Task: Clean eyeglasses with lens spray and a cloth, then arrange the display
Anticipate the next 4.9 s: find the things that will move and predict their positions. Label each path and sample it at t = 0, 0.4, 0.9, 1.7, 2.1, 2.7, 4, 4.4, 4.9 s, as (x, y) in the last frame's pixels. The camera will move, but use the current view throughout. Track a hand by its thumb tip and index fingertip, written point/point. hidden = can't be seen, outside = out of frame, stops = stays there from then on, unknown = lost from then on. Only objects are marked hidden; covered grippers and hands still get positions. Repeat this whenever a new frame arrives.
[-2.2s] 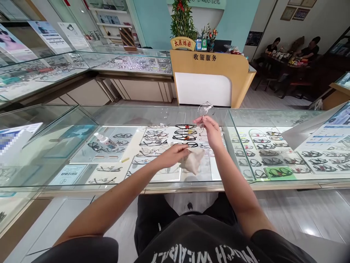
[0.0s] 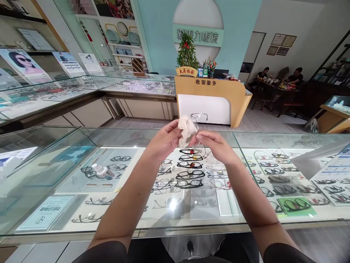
beige cleaning cloth: (186, 130) (189, 133) (193, 131) (189, 131) (191, 132) (192, 129) (189, 131) (181, 133) (189, 161)
thin silver wire-frame eyeglasses: (197, 131) (196, 133) (193, 134) (189, 134) (187, 131) (192, 132) (187, 134) (198, 131) (197, 144)
left hand: (187, 127)/(188, 124) (185, 123)/(191, 127) (191, 125)/(191, 132) (184, 123)/(186, 126) (187, 127)/(185, 129) (193, 133)/(189, 133) (180, 121)/(185, 130) (175, 118)/(181, 124) (195, 143)/(189, 151)
right hand: (195, 136)/(192, 147) (193, 137)/(191, 149) (195, 137)/(191, 147) (191, 138)/(187, 146) (185, 143)/(184, 152) (192, 138)/(189, 144) (184, 143)/(181, 148) (199, 136)/(195, 141) (213, 150)/(211, 155)

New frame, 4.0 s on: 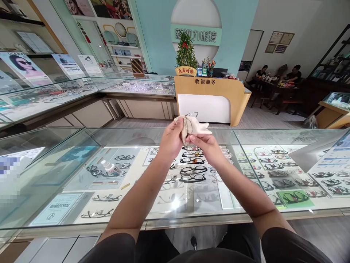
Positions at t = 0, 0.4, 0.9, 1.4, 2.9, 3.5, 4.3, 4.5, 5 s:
beige cleaning cloth: (192, 126) (184, 129) (192, 155) (195, 169) (196, 140) (199, 140) (197, 143) (199, 139) (186, 133)
thin silver wire-frame eyeglasses: (191, 129) (201, 126) (199, 139) (202, 144) (198, 121) (201, 122) (202, 123) (206, 122) (210, 120)
left hand: (184, 117)/(188, 126) (179, 115)/(183, 121) (198, 137)/(192, 146) (211, 159)/(199, 154) (199, 127)/(197, 140) (203, 131)/(203, 128) (197, 127)/(199, 131) (197, 126)/(195, 138) (183, 118)/(185, 126)
right hand: (188, 137)/(185, 143) (202, 130)/(198, 136) (215, 144)/(213, 149) (214, 152)/(216, 156) (200, 124)/(197, 126) (201, 124)/(196, 126) (200, 127)/(199, 130) (204, 124)/(204, 126) (205, 128)/(202, 125)

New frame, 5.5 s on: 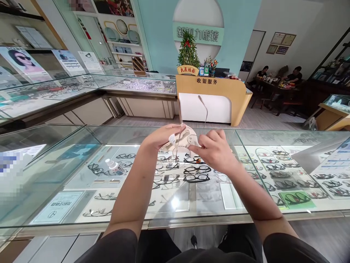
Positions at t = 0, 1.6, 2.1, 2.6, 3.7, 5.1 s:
beige cleaning cloth: hidden (193, 141) (211, 183) (219, 207) (215, 199) (215, 199)
thin silver wire-frame eyeglasses: (189, 142) (188, 145) (220, 122) (213, 122) (208, 120) (205, 115)
right hand: (196, 145)/(189, 147) (196, 143)/(189, 146) (226, 121)/(222, 122) (224, 125)/(222, 128) (212, 131)/(225, 109) (213, 124)/(225, 114)

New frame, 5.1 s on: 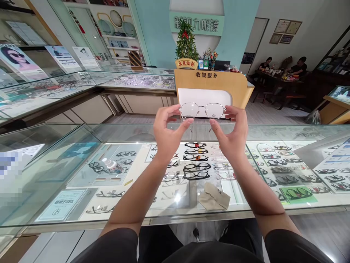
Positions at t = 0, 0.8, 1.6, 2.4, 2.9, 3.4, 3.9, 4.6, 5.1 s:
thin silver wire-frame eyeglasses: (202, 111) (201, 112) (200, 112) (197, 113) (199, 115) (199, 117) (203, 123) (203, 116) (208, 125)
left hand: (193, 120)/(181, 106) (194, 122)/(180, 108) (193, 120)/(178, 106) (193, 121)/(174, 106) (193, 121)/(178, 105) (196, 124)/(186, 103) (200, 131)/(194, 108) (204, 128)/(203, 129) (199, 128)/(195, 130)
right hand: (211, 121)/(224, 109) (211, 122)/(217, 112) (206, 124)/(218, 112) (220, 115)/(216, 114) (221, 116)/(214, 118) (211, 122)/(210, 116) (205, 127)/(205, 130) (206, 124)/(202, 125) (199, 134)/(194, 129)

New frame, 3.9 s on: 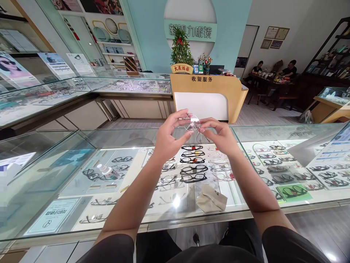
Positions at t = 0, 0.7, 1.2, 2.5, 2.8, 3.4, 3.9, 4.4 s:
thin silver wire-frame eyeglasses: (194, 126) (194, 119) (198, 128) (168, 163) (167, 164) (167, 169) (167, 169) hidden
dark-rimmed eyeglasses with thin metal temples: (167, 180) (167, 180) (167, 180) (167, 180) (167, 180) (167, 180) (198, 128) (199, 123)
left hand: (194, 134)/(188, 112) (198, 131)/(198, 132) (193, 131)/(191, 133) (166, 156)/(164, 155) (163, 156)/(163, 155) (160, 160)/(161, 159) (193, 132)/(188, 133) (199, 128)/(196, 128)
right hand: (199, 130)/(199, 133) (201, 127)/(197, 128) (194, 137)/(189, 132) (210, 150)/(204, 151) (210, 150)/(202, 152) (211, 147)/(202, 151) (211, 136)/(208, 139) (205, 130)/(203, 133)

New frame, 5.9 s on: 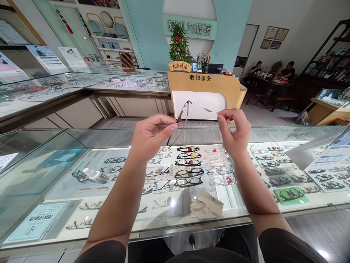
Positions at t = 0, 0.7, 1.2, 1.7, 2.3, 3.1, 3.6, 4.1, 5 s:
dark-rimmed eyeglasses with thin metal temples: (182, 121) (194, 125) (195, 126) (190, 124) (188, 122) (173, 123) (169, 122) (199, 125) (204, 144)
small white lens spray bottle: (92, 175) (92, 175) (92, 175) (92, 175) (92, 175) (92, 175) (92, 175) (92, 175) (100, 175)
left hand: (178, 127)/(175, 126) (195, 134)/(190, 132) (196, 135)/(191, 133) (191, 130)/(188, 129) (189, 128)/(185, 128) (171, 118)/(170, 122) (165, 115)/(166, 121) (198, 135)/(194, 135) (113, 177)/(91, 173)
right hand: (222, 117)/(218, 118) (198, 132)/(197, 135) (199, 135)/(201, 138) (198, 132)/(200, 133) (199, 131)/(201, 133) (202, 127)/(206, 133) (198, 129)/(202, 135) (193, 147)/(194, 130) (200, 151)/(197, 149)

